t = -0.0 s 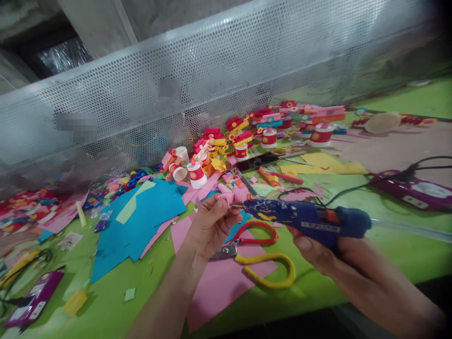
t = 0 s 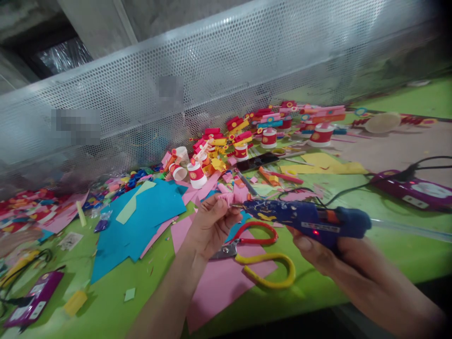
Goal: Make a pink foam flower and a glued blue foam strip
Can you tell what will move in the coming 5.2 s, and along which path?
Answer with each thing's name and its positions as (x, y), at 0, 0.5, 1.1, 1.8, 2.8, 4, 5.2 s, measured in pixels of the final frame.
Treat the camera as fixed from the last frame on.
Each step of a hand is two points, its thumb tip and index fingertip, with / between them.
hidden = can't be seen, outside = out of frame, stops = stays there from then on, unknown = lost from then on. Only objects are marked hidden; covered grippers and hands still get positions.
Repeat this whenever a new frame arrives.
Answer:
blue hot glue gun: (311, 218) (326, 198) (339, 179) hidden (317, 186) stops
small folded pink foam piece: (227, 200) (225, 197) (229, 197) (236, 200) (247, 210) (243, 200) (241, 201)
left hand: (225, 201)/(223, 200) (226, 197)/(225, 199) (228, 199)/(226, 199) (231, 201)/(231, 205) (241, 202)/(252, 217) (238, 197)/(235, 196) (245, 202)/(235, 194)

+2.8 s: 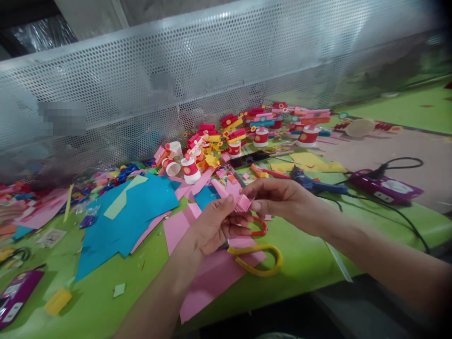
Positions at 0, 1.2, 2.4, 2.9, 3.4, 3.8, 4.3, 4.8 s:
small folded pink foam piece: (242, 202) (239, 192) (236, 193) (235, 194) (240, 197) (236, 197) (198, 177) (186, 172)
left hand: (237, 194)/(246, 210) (233, 190)/(230, 189) (240, 194)/(231, 187) (238, 195)/(235, 196) (241, 199)/(239, 197) (238, 197)/(234, 198) (201, 176)/(197, 181) (191, 174)/(188, 175)
right hand: (248, 206)/(242, 200) (241, 199)/(249, 195) (239, 194)/(245, 186) (239, 197)/(245, 181) (243, 200)/(248, 182) (247, 208)/(249, 187) (298, 237)/(325, 258) (301, 237)/(326, 256)

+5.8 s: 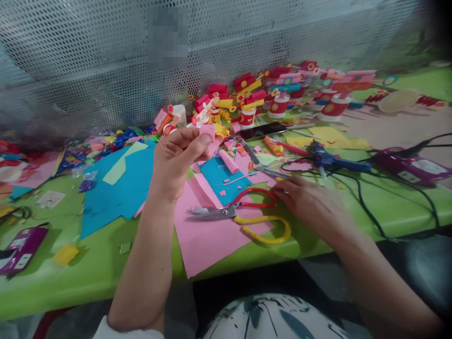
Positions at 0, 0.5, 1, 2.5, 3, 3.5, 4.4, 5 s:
small folded pink foam piece: (207, 133) (207, 133) (212, 136) (249, 156) (246, 156) (197, 136) (193, 136) (209, 145)
flat pink foam scrap: (263, 179) (263, 179) (293, 174) (275, 173) stops
left hand: (212, 134)/(206, 137) (212, 134)/(207, 137) (217, 138)/(212, 139) (252, 164)/(250, 159) (251, 158)/(245, 160) (196, 131)/(200, 137) (191, 133)/(191, 139) (209, 142)/(207, 144)
right hand: (277, 188)/(278, 189) (285, 186)/(285, 189) (307, 169)/(311, 175) unknown

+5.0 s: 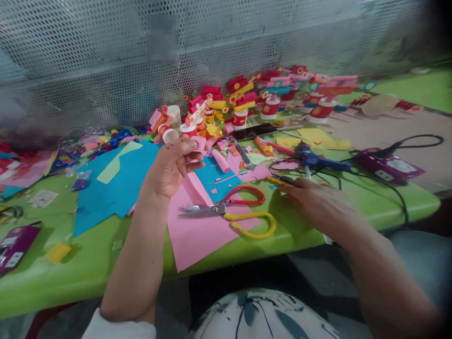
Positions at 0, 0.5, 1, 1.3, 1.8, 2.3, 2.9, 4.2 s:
small folded pink foam piece: (198, 144) (215, 152) (223, 157) (222, 158) (207, 145) (208, 146) (205, 138) (220, 141)
small blue foam strip: (272, 187) (272, 187) (272, 187) (272, 187) (265, 182) (258, 175) (228, 136) (237, 144)
left hand: (198, 141)/(197, 143) (216, 153)/(213, 155) (225, 158)/(222, 158) (226, 158)/(222, 159) (209, 143)/(207, 148) (215, 146)/(212, 149) (211, 140)/(205, 142) (218, 150)/(218, 141)
right hand: (289, 193)/(281, 189) (280, 186)/(278, 190) (286, 188)/(280, 191) (289, 186)/(281, 184) (290, 188)/(284, 193) (263, 177)/(263, 179) (232, 145)/(231, 139) (240, 147)/(245, 137)

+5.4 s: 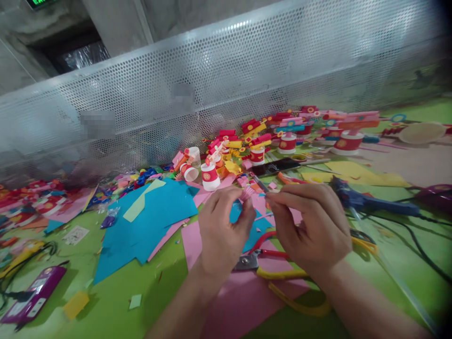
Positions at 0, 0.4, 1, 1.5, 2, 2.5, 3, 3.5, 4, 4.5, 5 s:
small blue foam strip: hidden hidden hidden hidden (254, 197) (250, 193) (249, 191) (246, 189) (250, 190) (251, 192) (267, 186)
left hand: (248, 200)/(250, 195) (248, 202)/(252, 197) (247, 201)/(251, 199) (250, 198)/(248, 200) (256, 201)/(250, 206) (251, 198)/(248, 203) (253, 197)/(248, 203) (248, 194)/(244, 199) stops
right hand: (272, 199)/(268, 198) (267, 202)/(265, 200) (263, 203)/(258, 202) (267, 200)/(263, 199) (263, 202)/(259, 199) (262, 202)/(253, 197) (264, 201)/(250, 199) (265, 201)/(252, 195) (257, 193)/(258, 193) (257, 193)/(261, 198) (265, 189)/(271, 195)

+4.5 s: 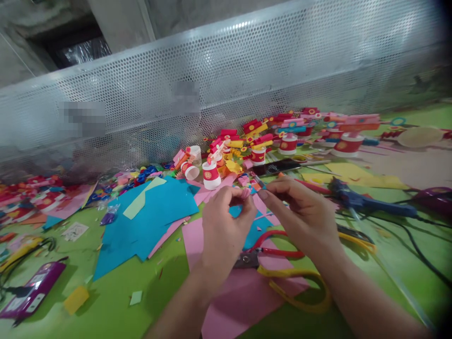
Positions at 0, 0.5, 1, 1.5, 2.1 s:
small folded pink foam piece: (246, 192) (245, 194) (240, 193) (229, 188) (250, 201)
small blue foam strip: (254, 190) (271, 184) (282, 176) (386, 202) hidden
left hand: (250, 198)/(248, 199) (249, 197)/(247, 199) (245, 191)/(240, 197) (233, 195)/(233, 197) (256, 206)/(253, 206)
right hand: (260, 192)/(264, 197) (269, 187)/(274, 193) (277, 179)/(283, 180) (368, 204)/(375, 202) (352, 240)/(333, 237)

